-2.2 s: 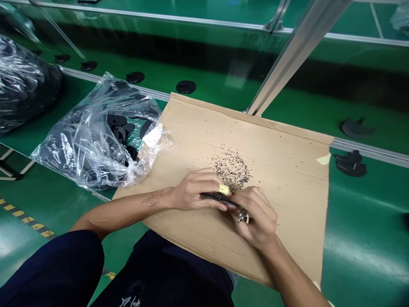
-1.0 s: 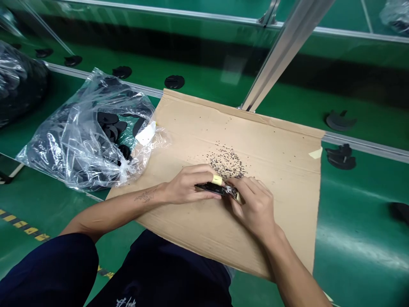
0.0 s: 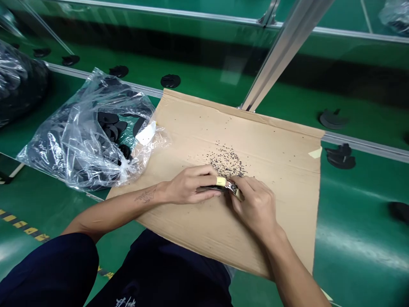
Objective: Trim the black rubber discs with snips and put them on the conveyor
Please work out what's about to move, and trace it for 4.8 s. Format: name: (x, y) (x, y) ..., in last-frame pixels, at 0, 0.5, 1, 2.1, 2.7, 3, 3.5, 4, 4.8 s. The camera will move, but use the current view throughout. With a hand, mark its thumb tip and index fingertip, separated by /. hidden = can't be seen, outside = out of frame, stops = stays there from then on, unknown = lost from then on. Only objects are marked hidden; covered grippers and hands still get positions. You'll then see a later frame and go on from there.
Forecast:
yellow-handled snips: (235, 189) (237, 197) (262, 196) (237, 193) (258, 189) (249, 197) (233, 193) (216, 197) (214, 199)
black rubber disc assembly: (214, 188) (215, 183) (217, 186) (219, 192) (220, 179) (217, 184) (213, 112) (197, 83) (197, 83)
curved black rubber piece with stem: (334, 120) (334, 120) (334, 120) (334, 120) (334, 120) (334, 120) (334, 120) (334, 120) (324, 115)
left hand: (220, 193)/(225, 185) (218, 185)/(217, 178) (212, 185)/(220, 182) (216, 194)/(232, 185) (219, 181)/(212, 183) (221, 176)/(219, 184) (216, 107)/(216, 111) (234, 109)/(228, 113) (309, 115)/(320, 108)
right hand: (234, 185)/(228, 181) (229, 188)/(225, 185) (241, 183)/(237, 179) (241, 188)/(228, 183) (241, 180)/(236, 176) (235, 187)/(233, 187) (237, 189)/(230, 179) (221, 195)/(219, 191) (220, 199)/(218, 195)

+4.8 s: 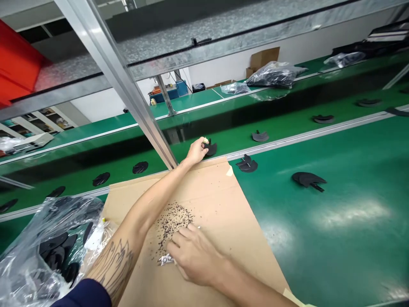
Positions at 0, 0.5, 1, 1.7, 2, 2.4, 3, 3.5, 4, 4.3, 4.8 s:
yellow-handled snips: (168, 259) (185, 226) (177, 235) (179, 233) (178, 234) (178, 233) (180, 232) (178, 230) (177, 231) (177, 233) (177, 252)
curved black rubber piece with stem: (210, 148) (166, 223) (161, 232) (162, 231) (162, 232) (163, 231) (164, 237) (166, 238) (164, 237) (163, 239) (159, 244)
flat black oval disc: hidden hidden hidden (67, 257) (52, 249) (107, 214) (147, 213) (153, 219) (158, 228) (158, 229) (151, 242)
left hand: (206, 150)/(208, 145) (153, 231)/(156, 220) (67, 236)/(64, 231) (51, 261)/(56, 253) (52, 237)/(51, 237) (91, 214)/(96, 202) (140, 210)/(141, 207) (149, 227)/(152, 208) (152, 232)/(158, 210) (156, 234)/(159, 213) (152, 249)/(160, 233)
right hand: (174, 255)/(172, 251) (166, 225)/(170, 224) (158, 233)/(169, 234) (160, 232)/(169, 234) (159, 233)/(168, 235) (159, 231)/(173, 236) (161, 231)/(173, 237) (161, 230)/(172, 235) (160, 231)/(175, 237) (160, 231)/(176, 238) (166, 244)/(162, 248)

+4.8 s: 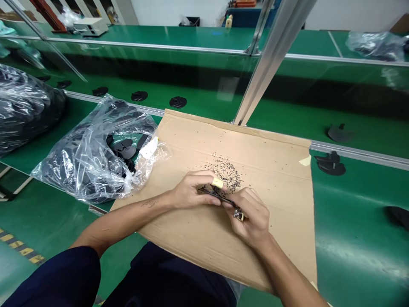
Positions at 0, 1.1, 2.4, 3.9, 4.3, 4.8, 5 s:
yellow-handled snips: (239, 215) (239, 214) (232, 202) (228, 189) (247, 185) (240, 197) (235, 184)
curved black rubber piece with stem: (219, 196) (218, 196) (217, 197) (217, 195) (215, 174) (215, 183) (213, 183)
flat black oval disc: (215, 192) (215, 193) (215, 194) (215, 192) (213, 169) (214, 180) (211, 180)
left hand: (223, 202)/(227, 190) (221, 202)/(230, 194) (218, 202)/(220, 196) (224, 197)/(226, 191) (212, 167)/(207, 163) (215, 182)/(218, 176) (212, 179)/(215, 176)
right hand: (226, 201)/(222, 202) (224, 202)/(222, 203) (231, 198)/(222, 194) (225, 195)/(224, 176) (233, 190)/(237, 173) (229, 200)/(232, 178) (236, 188)/(234, 172)

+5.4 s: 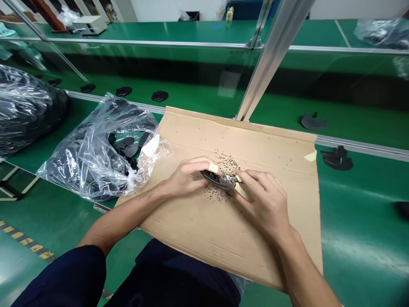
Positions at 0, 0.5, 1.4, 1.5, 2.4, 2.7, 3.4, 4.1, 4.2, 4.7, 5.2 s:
yellow-handled snips: (235, 182) (233, 186) (242, 190) (231, 195) (227, 192) (218, 197) (205, 208) (242, 186) (236, 183) (235, 188) (227, 196)
curved black rubber piece with stem: (217, 182) (217, 185) (214, 177) (215, 179) (211, 107) (206, 106) (195, 106) stops
flat black oval disc: (215, 178) (215, 182) (213, 172) (215, 174) (211, 104) (206, 104) (195, 104) stops
curved black rubber piece with stem: (313, 123) (313, 123) (313, 123) (313, 123) (313, 123) (313, 123) (343, 130) (260, 170) (225, 187) (250, 193) (212, 183)
flat black oval disc: hidden hidden hidden hidden hidden hidden hidden hidden hidden (142, 140) (219, 177)
left hand: (214, 176)/(220, 175) (214, 178)/(224, 177) (221, 179)/(227, 168) (222, 182)/(227, 171) (220, 102)/(218, 105) (232, 117)/(227, 120) (292, 126)/(299, 120) unknown
right hand: (239, 184)/(234, 173) (237, 187)/(231, 176) (233, 193)/(233, 176) (229, 199)/(227, 183) (230, 197)/(229, 182) (220, 203)/(222, 191) (209, 215)/(213, 203) (232, 186)/(233, 170) (228, 187)/(229, 172) (227, 192)/(227, 175) (220, 201)/(219, 184)

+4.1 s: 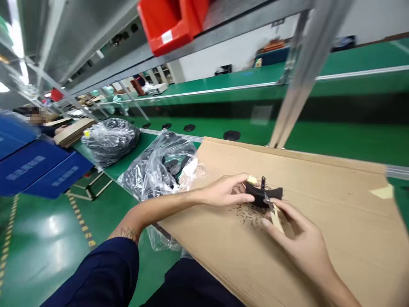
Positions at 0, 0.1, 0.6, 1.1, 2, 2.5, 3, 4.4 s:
yellow-handled snips: (274, 215) (267, 212) (267, 216) (258, 224) (257, 227) (259, 226) (259, 224) (257, 228)
curved black rubber piece with stem: (271, 189) (257, 195) (255, 198) (247, 210) (243, 206) (242, 209) (242, 208) (241, 204)
flat black oval disc: hidden hidden (182, 164) (248, 203) (242, 201) stops
right hand: (263, 213)/(263, 198) (258, 214)/(259, 199) (258, 219)/(257, 202) (251, 228)/(249, 210) (248, 230)/(246, 211) (251, 229)/(247, 208) stops

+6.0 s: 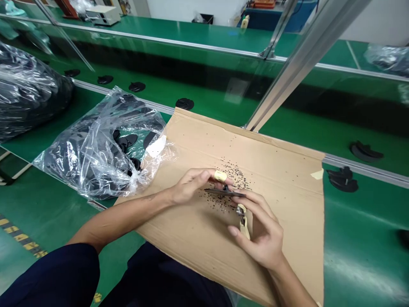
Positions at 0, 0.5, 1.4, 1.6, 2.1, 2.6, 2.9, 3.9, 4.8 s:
yellow-handled snips: (243, 219) (253, 213) (252, 227) (248, 227) (244, 206) (241, 206) (241, 208) (243, 196) (240, 196)
curved black rubber piece with stem: (225, 194) (218, 214) (221, 205) (220, 206) (217, 194) (218, 197) (222, 202) (215, 195) (218, 197)
flat black oval disc: (223, 192) (214, 213) (218, 201) (217, 203) (215, 191) (217, 194) (220, 200) (214, 193) (217, 195)
left hand: (214, 183)/(231, 184) (229, 209)/(229, 207) (231, 211)/(233, 206) (231, 211)/(230, 210) (227, 202)/(230, 194) (227, 205)/(232, 197) (226, 207)/(236, 201) (226, 200)/(235, 190) (224, 198)/(230, 194)
right hand: (229, 219)/(230, 198) (237, 212)/(241, 201) (234, 212)/(240, 211) (231, 214)/(236, 210) (240, 202)/(238, 190) (238, 204)/(234, 194) (239, 205)/(233, 197) (244, 197)/(242, 191) (242, 195)/(242, 188)

